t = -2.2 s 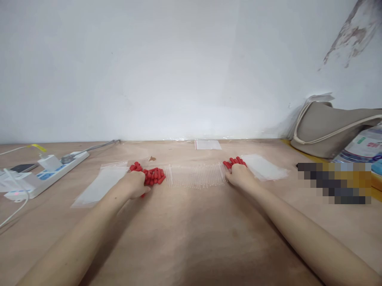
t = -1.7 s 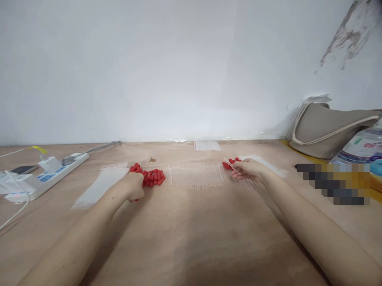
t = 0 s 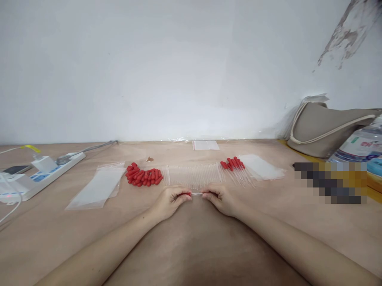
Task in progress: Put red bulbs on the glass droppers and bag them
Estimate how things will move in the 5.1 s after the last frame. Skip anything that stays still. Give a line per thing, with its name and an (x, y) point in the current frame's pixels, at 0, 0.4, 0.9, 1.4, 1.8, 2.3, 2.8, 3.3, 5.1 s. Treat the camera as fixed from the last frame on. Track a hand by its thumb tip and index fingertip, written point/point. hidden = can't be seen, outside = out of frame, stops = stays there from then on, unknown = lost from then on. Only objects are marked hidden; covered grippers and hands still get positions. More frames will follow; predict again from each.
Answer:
red rubber bulb: (187, 194) (186, 196) (187, 201) (187, 200) (186, 191) (187, 197) (188, 194) (229, 161) hidden
left hand: (190, 196)/(193, 196) (191, 198)/(192, 199) (192, 202)/(192, 202) (192, 202)/(193, 202) (193, 195)/(193, 190) (193, 200)/(198, 196) (188, 198)/(189, 185) (181, 194)/(183, 191) (182, 193)/(177, 197)
right hand: (204, 195)/(200, 196) (204, 195)/(200, 199) (203, 199)/(206, 209) (198, 196)/(203, 210) (198, 189)/(200, 202) (201, 197)/(200, 202) (205, 193)/(203, 197) (231, 165)/(234, 170) (225, 156)/(222, 164)

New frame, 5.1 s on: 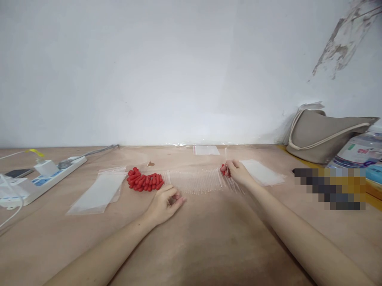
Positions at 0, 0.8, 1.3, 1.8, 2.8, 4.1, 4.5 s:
red rubber bulb: hidden hidden (145, 176) (174, 188) (189, 194) (187, 205) (187, 203)
clear glass dropper tube: (226, 161) (209, 186) (212, 183) (212, 184) (201, 196) (198, 204) (198, 202)
left hand: (183, 198)/(178, 203) (159, 187)/(158, 177) (153, 176)/(156, 174) (182, 190)/(179, 191) (193, 195)/(192, 200) (194, 206)/(195, 207) (193, 204)/(196, 206)
right hand: (226, 161)/(223, 169) (217, 191)/(213, 190) (218, 191)/(214, 184) (218, 189)/(213, 186) (207, 199)/(200, 197) (201, 203)/(203, 210) (198, 199)/(200, 211)

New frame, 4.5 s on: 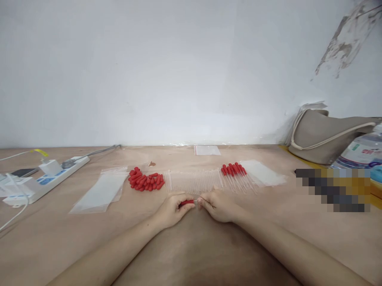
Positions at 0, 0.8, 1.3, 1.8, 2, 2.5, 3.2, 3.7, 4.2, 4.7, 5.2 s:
red rubber bulb: (187, 203) (229, 166) hidden hidden hidden hidden hidden hidden hidden hidden hidden
red rubber bulb: hidden hidden hidden hidden hidden (154, 176) (184, 191) (183, 192) (187, 201) (185, 202) (187, 198)
clear glass dropper tube: hidden hidden hidden hidden (219, 171) (213, 184) (198, 192) (196, 193) (197, 200) (196, 201) (199, 198)
left hand: (193, 203)/(196, 205) (190, 202)/(193, 192) (190, 203)/(195, 197) (185, 193)/(182, 195) (162, 173)/(159, 173) (161, 173)/(156, 176) (189, 193)/(188, 191) (190, 194)/(190, 192) (190, 204)/(193, 204) (191, 204)/(192, 205) (190, 201)/(192, 190)
right hand: (199, 199)/(200, 210) (234, 174)/(234, 175) (224, 175)/(228, 179) (220, 174)/(222, 178) (220, 170)/(223, 176) (214, 184)/(216, 189) (205, 196)/(199, 195) (202, 197)/(198, 196) (203, 199)/(198, 200) (198, 201)/(198, 206) (199, 197)/(201, 201)

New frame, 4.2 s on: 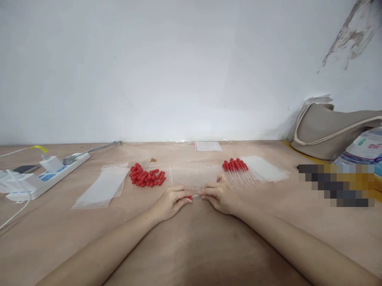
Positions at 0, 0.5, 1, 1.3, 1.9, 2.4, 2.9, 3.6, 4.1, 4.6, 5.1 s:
red rubber bulb: (189, 197) (187, 197) (189, 194) (227, 155) (229, 162) hidden hidden hidden hidden hidden hidden
clear glass dropper tube: (199, 195) (197, 196) (200, 194) (233, 166) hidden hidden hidden hidden hidden hidden hidden
red rubber bulb: hidden hidden hidden hidden hidden hidden hidden (164, 160) (185, 187) (188, 187) (188, 191)
clear glass dropper tube: hidden hidden hidden hidden hidden hidden (205, 181) (198, 196) (200, 187) (200, 189) (200, 190)
left hand: (192, 199)/(195, 199) (193, 199)/(194, 200) (192, 196)/(193, 186) (189, 195)/(193, 186) (190, 195)/(192, 191) (178, 181)/(176, 183) (156, 166)/(160, 168) (165, 162)/(169, 159) (189, 189)/(190, 181) (193, 189)/(196, 188) (194, 193)/(193, 194)
right hand: (204, 195)/(199, 196) (200, 196)/(200, 201) (201, 193)/(203, 196) (229, 163)/(229, 168) (226, 171)/(228, 176) (227, 174)/(228, 176) (213, 184)/(214, 188) (202, 197)/(206, 199) (207, 190)/(204, 192) stops

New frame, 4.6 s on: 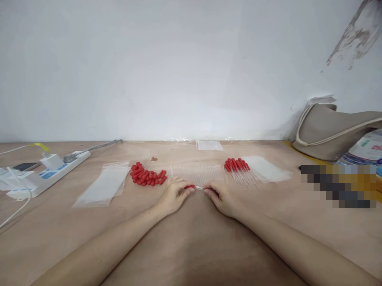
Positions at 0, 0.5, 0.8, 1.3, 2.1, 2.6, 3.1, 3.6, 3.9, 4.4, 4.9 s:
red rubber bulb: (189, 187) (189, 191) (189, 195) (189, 195) (229, 161) hidden hidden hidden hidden hidden hidden
red rubber bulb: hidden hidden hidden hidden hidden hidden hidden (158, 179) (160, 179) (187, 200) (187, 186)
clear glass dropper tube: hidden hidden hidden hidden hidden hidden hidden (214, 167) (198, 185) (205, 183) (200, 187)
left hand: (194, 189)/(197, 187) (195, 193)/(195, 194) (195, 197)/(196, 197) (195, 197)/(197, 196) (187, 194)/(188, 186) (188, 193)/(189, 190) (188, 194)/(189, 192) (165, 177)/(159, 179) (165, 178)/(161, 180) (192, 202)/(193, 198) (190, 188)/(192, 186)
right hand: (207, 191)/(204, 193) (207, 189)/(203, 191) (205, 193)/(204, 197) (203, 193)/(203, 199) (226, 169)/(227, 170) (226, 174)/(228, 178) (228, 178)/(229, 181) (219, 173)/(218, 175) (208, 190)/(200, 182) (212, 185)/(208, 183) (208, 190)/(204, 189)

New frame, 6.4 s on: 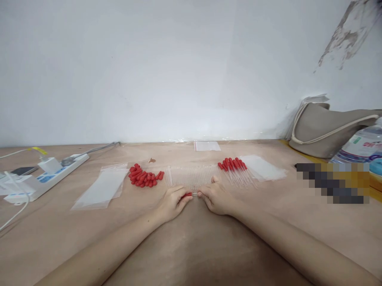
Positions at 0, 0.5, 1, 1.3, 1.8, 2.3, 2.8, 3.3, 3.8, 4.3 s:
red rubber bulb: (187, 195) (188, 197) (204, 164) (220, 166) hidden hidden hidden hidden hidden hidden
clear glass dropper tube: (198, 194) (197, 196) (212, 171) hidden hidden hidden hidden hidden hidden hidden
red rubber bulb: hidden hidden hidden hidden hidden hidden (155, 175) (154, 175) (189, 202) (186, 188)
clear glass dropper tube: hidden hidden hidden hidden hidden hidden hidden (218, 170) (211, 172) (201, 186)
left hand: (191, 197)/(194, 195) (191, 198)/(195, 196) (182, 187)/(183, 177) (181, 187)/(182, 184) (180, 187)/(182, 187) (171, 176)/(167, 179) (163, 176)/(158, 176) (162, 172)/(159, 175) (191, 205)/(196, 199) (188, 190)/(190, 188)
right hand: (202, 194)/(201, 198) (198, 194)/(201, 203) (214, 172)/(214, 178) (226, 167)/(229, 174) (223, 168)/(227, 172) (219, 172)/(223, 178) (221, 173)/(223, 180) (219, 170)/(219, 171) (218, 177)/(212, 174) (208, 188)/(203, 187)

